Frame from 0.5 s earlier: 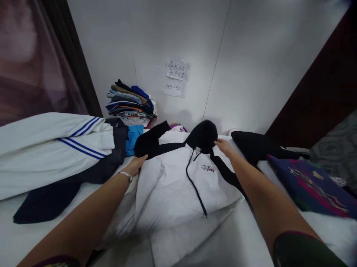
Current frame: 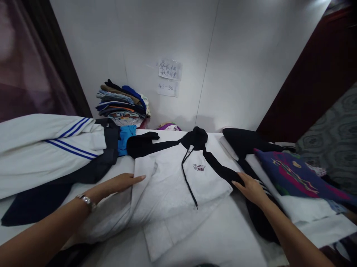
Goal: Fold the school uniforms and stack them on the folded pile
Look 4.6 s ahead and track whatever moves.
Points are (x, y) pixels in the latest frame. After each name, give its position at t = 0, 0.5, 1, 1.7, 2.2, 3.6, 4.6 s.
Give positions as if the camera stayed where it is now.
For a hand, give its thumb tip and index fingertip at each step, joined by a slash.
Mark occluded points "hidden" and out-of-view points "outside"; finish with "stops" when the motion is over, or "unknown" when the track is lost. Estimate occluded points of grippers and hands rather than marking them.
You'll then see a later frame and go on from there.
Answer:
white hoodie with black sleeves: (176, 189) (175, 185) (186, 179) (184, 173) (187, 194) (195, 212) (186, 190)
right hand: (234, 182)/(235, 174) (254, 164)/(247, 159) (230, 187)/(227, 183) (204, 176)/(200, 178) (216, 195)/(213, 194) (248, 191)/(249, 181) (212, 142)/(212, 144)

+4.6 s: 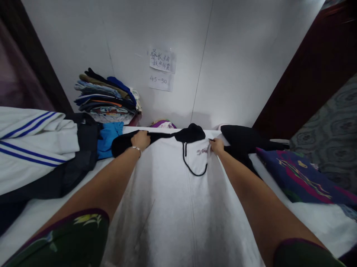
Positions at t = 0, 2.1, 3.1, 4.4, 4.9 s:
white hoodie with black sleeves: (181, 197) (184, 202) (187, 203) (169, 213) (171, 206)
left hand: (150, 136)/(148, 135) (154, 245)/(155, 220) (171, 185)/(174, 189) unknown
right hand: (210, 141)/(210, 142) (248, 178)/(250, 169) (227, 193)/(219, 187) (201, 226)/(193, 213) (217, 216)/(216, 199)

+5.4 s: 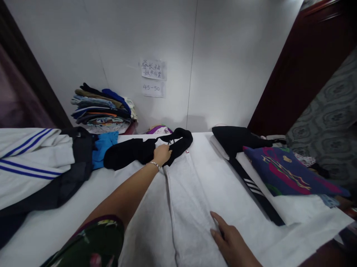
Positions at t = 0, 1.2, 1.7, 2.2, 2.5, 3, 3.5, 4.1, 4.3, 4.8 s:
white hoodie with black sleeves: (167, 197) (168, 201) (165, 207) (163, 204) (163, 213) (167, 210) (171, 208) (170, 202) (173, 200) (172, 195)
left hand: (172, 151)/(170, 150) (168, 164)/(169, 158) (148, 159)/(144, 152) (135, 139)/(138, 135) (151, 156)/(158, 148) (172, 192)/(169, 186) (183, 211)/(182, 213) (176, 197)/(172, 202) (181, 180)/(178, 171) (178, 169)/(177, 166)

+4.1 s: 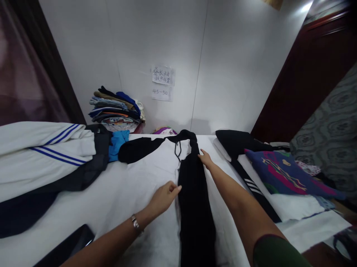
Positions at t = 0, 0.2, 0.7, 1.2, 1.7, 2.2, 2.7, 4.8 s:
left hand: (182, 187)/(178, 193) (186, 175)/(184, 167) (183, 166)/(183, 163) (175, 163)/(177, 165) (181, 161)/(180, 163) (180, 154)/(180, 158) (172, 159)/(173, 161) (185, 150)/(183, 150)
right hand: (198, 154)/(200, 149) (191, 151)/(193, 146) (189, 152)/(190, 149) (183, 154)/(184, 149) (192, 151)/(193, 149) (200, 152)/(198, 152) (192, 151)/(193, 146) (194, 173)/(196, 160)

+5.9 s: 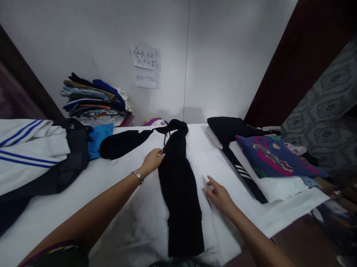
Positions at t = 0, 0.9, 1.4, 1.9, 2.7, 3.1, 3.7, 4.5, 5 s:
white hoodie with black sleeves: (167, 185) (165, 200) (158, 195) (157, 184) (161, 193) (158, 198) (162, 204) (170, 197) (175, 196)
left hand: (164, 154)/(163, 152) (154, 199)/(158, 192) (103, 157)/(101, 156) (110, 145)/(105, 144) (139, 183)/(146, 174) (110, 206)/(110, 189) (144, 199)/(142, 199) (146, 164)/(155, 168) (154, 169)/(158, 170)
right hand: (205, 189)/(205, 175) (205, 191)/(202, 179) (181, 194)/(181, 180) (181, 195)/(182, 181) (189, 165)/(195, 156) (190, 157)/(189, 157) (173, 94)/(178, 88) (171, 158)/(169, 153) (170, 171)/(173, 162)

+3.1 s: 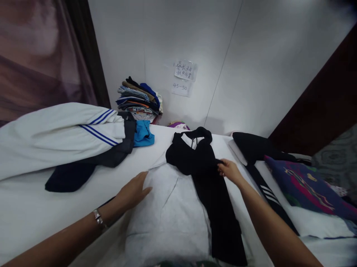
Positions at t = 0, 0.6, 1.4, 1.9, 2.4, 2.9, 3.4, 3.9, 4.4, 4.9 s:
white hoodie with black sleeves: (187, 193) (195, 198) (202, 194) (203, 196) (202, 193) (202, 193) (202, 193) (195, 185) (195, 179) (194, 183)
left hand: (150, 187)/(149, 173) (181, 189)/(180, 188) (182, 160)/(187, 165) (186, 166)/(189, 168) (184, 165)/(187, 168) (185, 159)/(189, 163) (183, 157)/(186, 160) (180, 138)/(182, 141) (188, 135)/(188, 137) (186, 148)/(182, 149)
right hand: (218, 164)/(216, 164) (217, 106)/(220, 101) (210, 160)/(208, 155) (202, 172)/(203, 164) (210, 204)/(204, 209) (204, 209)/(193, 197) (207, 196)/(200, 190) (190, 191)/(192, 176) (189, 193)/(190, 178) (206, 178)/(205, 168)

